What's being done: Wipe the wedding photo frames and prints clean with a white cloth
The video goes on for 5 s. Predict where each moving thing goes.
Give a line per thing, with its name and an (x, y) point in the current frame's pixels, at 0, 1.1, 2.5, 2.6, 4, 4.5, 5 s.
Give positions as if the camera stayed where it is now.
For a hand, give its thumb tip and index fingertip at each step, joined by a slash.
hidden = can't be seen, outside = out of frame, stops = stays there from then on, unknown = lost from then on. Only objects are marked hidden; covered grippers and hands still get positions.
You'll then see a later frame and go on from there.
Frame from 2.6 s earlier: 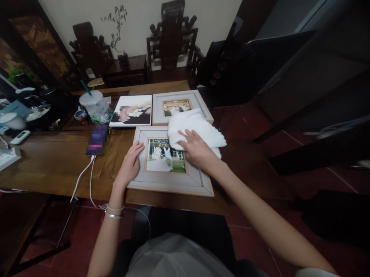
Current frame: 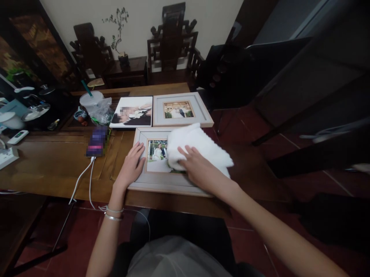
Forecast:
white cloth: (197, 150) (192, 187) (179, 132) (179, 133) (194, 169) (185, 172) (204, 142)
left hand: (145, 158)/(148, 146) (144, 156)/(147, 146) (142, 156)/(148, 147) (143, 156)/(148, 147) (141, 155)/(144, 144) (138, 156)/(145, 145) (139, 158)/(150, 149)
right hand: (192, 169)/(178, 164) (197, 213)/(174, 208) (176, 150)/(163, 146) (175, 152)/(163, 149) (199, 190)/(183, 198) (181, 193)/(167, 195) (211, 157)/(193, 156)

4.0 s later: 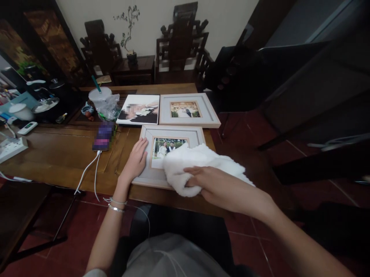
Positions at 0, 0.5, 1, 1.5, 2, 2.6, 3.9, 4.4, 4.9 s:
white cloth: (199, 167) (190, 170) (211, 142) (164, 126) (210, 138) (206, 133) (205, 177) (199, 128) (202, 179)
left hand: (147, 152)/(150, 141) (144, 152)/(151, 142) (144, 154)/(155, 146) stops
right hand: (204, 187)/(186, 194) (186, 189)/(171, 191) (217, 157)/(199, 155) (169, 141)/(155, 142) (216, 155)/(197, 154) (206, 152)/(189, 146) (200, 202)/(183, 193) (192, 145)/(183, 139) (202, 206)/(182, 198)

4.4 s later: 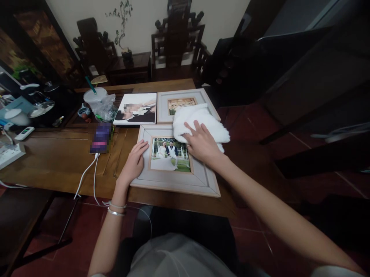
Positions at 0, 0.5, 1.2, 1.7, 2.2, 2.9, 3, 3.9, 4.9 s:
white cloth: (198, 125) (203, 179) (194, 153) (193, 127) (201, 180) (196, 146) (198, 159) (199, 156) (201, 177)
right hand: (191, 144)/(182, 137) (204, 207)/(183, 200) (196, 172)/(177, 167) (190, 148)/(176, 140) (205, 202)/(177, 192) (196, 167)/(176, 158) (200, 181)/(176, 173) (199, 177)/(176, 169) (198, 201)/(177, 193)

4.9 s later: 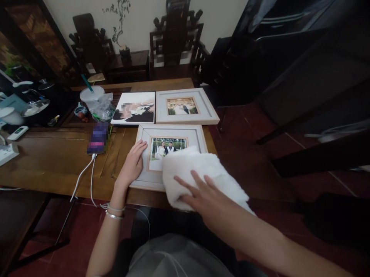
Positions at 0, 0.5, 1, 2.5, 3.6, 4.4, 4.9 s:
white cloth: (199, 178) (164, 135) (179, 168) (237, 185) (209, 127) (204, 129) (208, 152)
left hand: (142, 154)/(150, 145) (141, 151)/(143, 137) (144, 152)/(147, 142) (142, 155)/(151, 145) stops
right hand: (197, 202)/(176, 195) (152, 153)/(147, 150) (173, 192)/(159, 188) (226, 205)/(202, 198) (207, 142)/(190, 141) (202, 146)/(186, 142) (213, 170)/(189, 163)

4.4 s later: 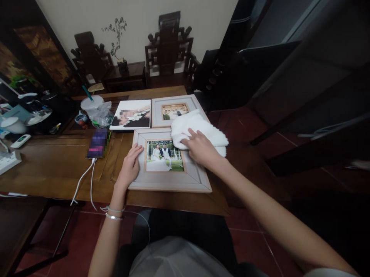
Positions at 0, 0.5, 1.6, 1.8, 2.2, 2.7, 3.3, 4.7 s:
white cloth: (197, 132) (201, 152) (184, 127) (188, 145) (188, 160) (190, 151) (185, 131) (185, 171)
right hand: (196, 148)/(181, 144) (206, 169)/(185, 164) (188, 142)/(172, 140) (188, 163)/(174, 160) (193, 181)/(172, 174) (187, 170)/(173, 164) (182, 144)/(172, 137) (183, 195)/(164, 189)

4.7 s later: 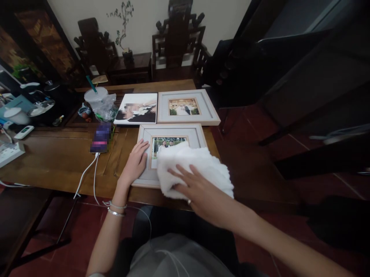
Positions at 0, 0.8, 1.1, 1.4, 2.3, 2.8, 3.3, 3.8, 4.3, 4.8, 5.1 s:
white cloth: (192, 169) (169, 160) (200, 167) (173, 164) (188, 167) (222, 150) (227, 166) (166, 127) (212, 127) (214, 140) (216, 147)
left hand: (148, 153)/(152, 145) (142, 149)/(147, 139) (147, 152)/(151, 144) stops
right hand: (189, 194)/(168, 187) (162, 180)/(150, 175) (193, 190)/(177, 186) (161, 188)/(151, 182) (178, 188)/(166, 184) (220, 168)/(203, 165) (230, 188)/(206, 188) (164, 136)/(156, 139) (210, 140)/(197, 144) (214, 155)/(197, 153) (214, 165)/(197, 165)

